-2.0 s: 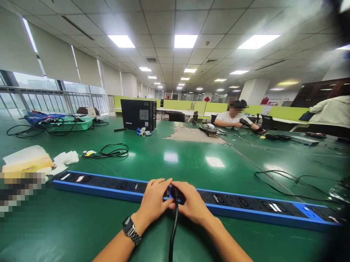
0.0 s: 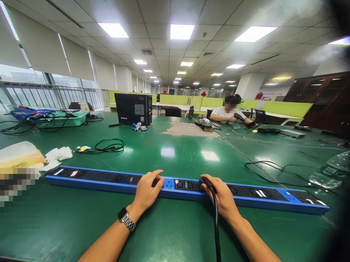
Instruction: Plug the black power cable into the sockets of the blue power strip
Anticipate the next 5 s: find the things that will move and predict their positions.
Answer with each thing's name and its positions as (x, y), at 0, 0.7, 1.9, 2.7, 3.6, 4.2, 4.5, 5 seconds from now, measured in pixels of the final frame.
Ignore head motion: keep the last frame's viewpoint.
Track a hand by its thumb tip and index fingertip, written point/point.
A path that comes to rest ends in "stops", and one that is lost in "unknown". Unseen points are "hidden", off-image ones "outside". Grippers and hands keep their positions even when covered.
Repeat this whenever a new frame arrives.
black power cable: (216, 215) (216, 215) (173, 210) (122, 214) (169, 212) (165, 214) (167, 213) (201, 215)
left hand: (162, 179)/(163, 172) (162, 179)/(163, 172) (170, 164)/(171, 156) (141, 186)/(141, 165) (140, 187)/(138, 161) (153, 186)/(155, 170) (166, 188)/(174, 177) (197, 184)/(204, 177)
right hand: (202, 185)/(200, 177) (201, 186)/(200, 178) (196, 195)/(200, 180) (184, 191)/(186, 180) (170, 179)/(170, 171) (168, 185)/(164, 174) (181, 188)/(185, 166) (209, 175)/(213, 167)

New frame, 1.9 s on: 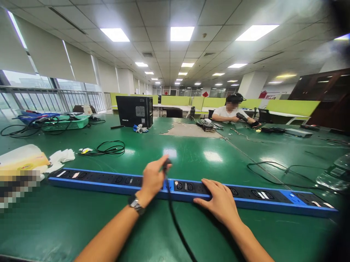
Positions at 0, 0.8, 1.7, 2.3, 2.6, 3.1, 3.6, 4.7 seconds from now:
black power cable: (172, 211) (122, 215) (168, 213) (164, 215) (166, 215) (201, 217) (207, 219) (210, 214)
left hand: (169, 165)/(170, 157) (140, 186)/(141, 166) (140, 188)/(138, 162) (153, 187)/(155, 171) (166, 190)/(174, 178) (197, 185)/(204, 178) (203, 188)/(210, 182) (197, 199)/(200, 179)
right hand: (196, 197)/(200, 181) (184, 192)/(186, 181) (170, 180)/(169, 172) (168, 186)/(163, 175) (181, 189)/(185, 167) (210, 177)/(214, 168) (209, 179)/(208, 173) (199, 188)/(198, 179)

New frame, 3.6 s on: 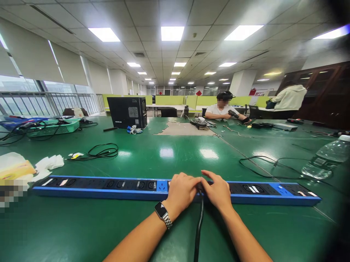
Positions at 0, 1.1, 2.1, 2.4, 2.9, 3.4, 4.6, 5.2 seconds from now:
black power cable: (201, 218) (204, 212) (164, 217) (167, 219) (165, 218) (162, 219) (109, 224) (119, 220)
left hand: (196, 187)/(202, 181) (190, 198)/(193, 178) (144, 176)/(146, 169) (146, 177)/(148, 170) (157, 188)/(162, 177) (165, 182)/(168, 174) (131, 183)/(135, 173) (138, 178)/(136, 169)
right hand: (202, 178)/(201, 172) (193, 188)/(192, 179) (159, 183)/(163, 182) (161, 184)/(164, 183) (162, 188)/(162, 183) (169, 195)/(170, 181) (168, 195)/(170, 180) (168, 193)/(168, 178)

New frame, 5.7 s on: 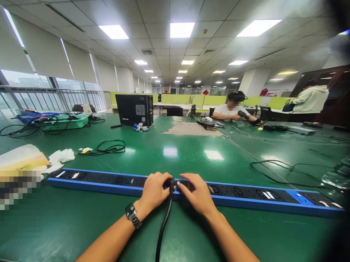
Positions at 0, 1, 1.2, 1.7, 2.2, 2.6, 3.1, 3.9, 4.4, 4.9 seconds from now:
black power cable: (166, 218) (204, 218) (210, 218) (223, 216) (216, 219) (194, 217) (167, 219) (171, 220) (129, 219) (129, 218)
left hand: (171, 185)/(172, 180) (168, 196)/(166, 174) (168, 196)/(167, 174) (185, 195)/(185, 181) (207, 195)/(212, 184) (185, 176)/(188, 167) (171, 184)/(175, 175) (170, 185)/(175, 177) (138, 178)/(139, 170) (140, 188)/(141, 168)
right hand: (181, 183)/(179, 176) (203, 184)/(205, 178) (204, 187)/(204, 181) (206, 190)/(204, 182) (210, 198)/(204, 183) (208, 199)/(205, 183) (206, 199)/(203, 183) (182, 183)/(180, 181) (182, 182)/(181, 181) (173, 181)/(171, 177)

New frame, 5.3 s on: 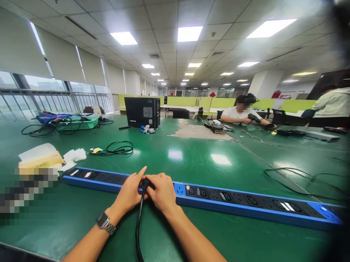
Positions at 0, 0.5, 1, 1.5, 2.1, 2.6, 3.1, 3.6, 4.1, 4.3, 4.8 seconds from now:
black power cable: (139, 217) (186, 219) (180, 221) (180, 223) (181, 222) (214, 225) (229, 228) (227, 225) (214, 224) (191, 222) (184, 222)
left hand: (146, 191)/(147, 166) (149, 194)/(147, 167) (149, 193)/(147, 169) (152, 191)/(152, 174) (176, 191)/(182, 183) (211, 192)/(213, 187) (217, 194)/(217, 187) (184, 191)/(184, 178) (161, 180)/(161, 177) (160, 181)/(160, 178) (172, 191)/(174, 179)
right hand: (147, 186)/(143, 176) (186, 182)/(186, 175) (181, 186)/(179, 178) (180, 190)/(177, 183) (217, 183)/(214, 181) (228, 181)/(223, 179) (226, 182)/(222, 180) (220, 196)/(211, 186) (193, 188)/(193, 180) (178, 186)/(179, 180) (181, 196)/(182, 175)

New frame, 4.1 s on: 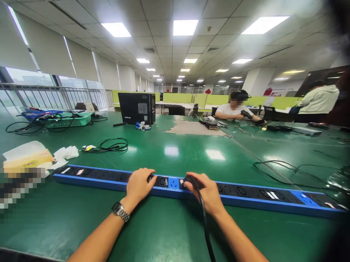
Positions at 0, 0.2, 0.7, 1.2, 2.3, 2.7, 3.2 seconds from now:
black power cable: (205, 215) (183, 214) (178, 214) (157, 210) (133, 212) (149, 209) (174, 211)
left hand: (155, 176)/(155, 173) (154, 176)/(154, 174) (166, 185)/(168, 175) (163, 167)/(160, 161) (138, 188)/(138, 167) (138, 188)/(139, 169) (151, 189)/(150, 172)
right hand: (186, 182)/(186, 175) (172, 181)/(173, 175) (175, 190)/(176, 170) (178, 194)/(179, 176) (147, 188)/(148, 173) (153, 174)/(151, 163) (173, 178)/(173, 171)

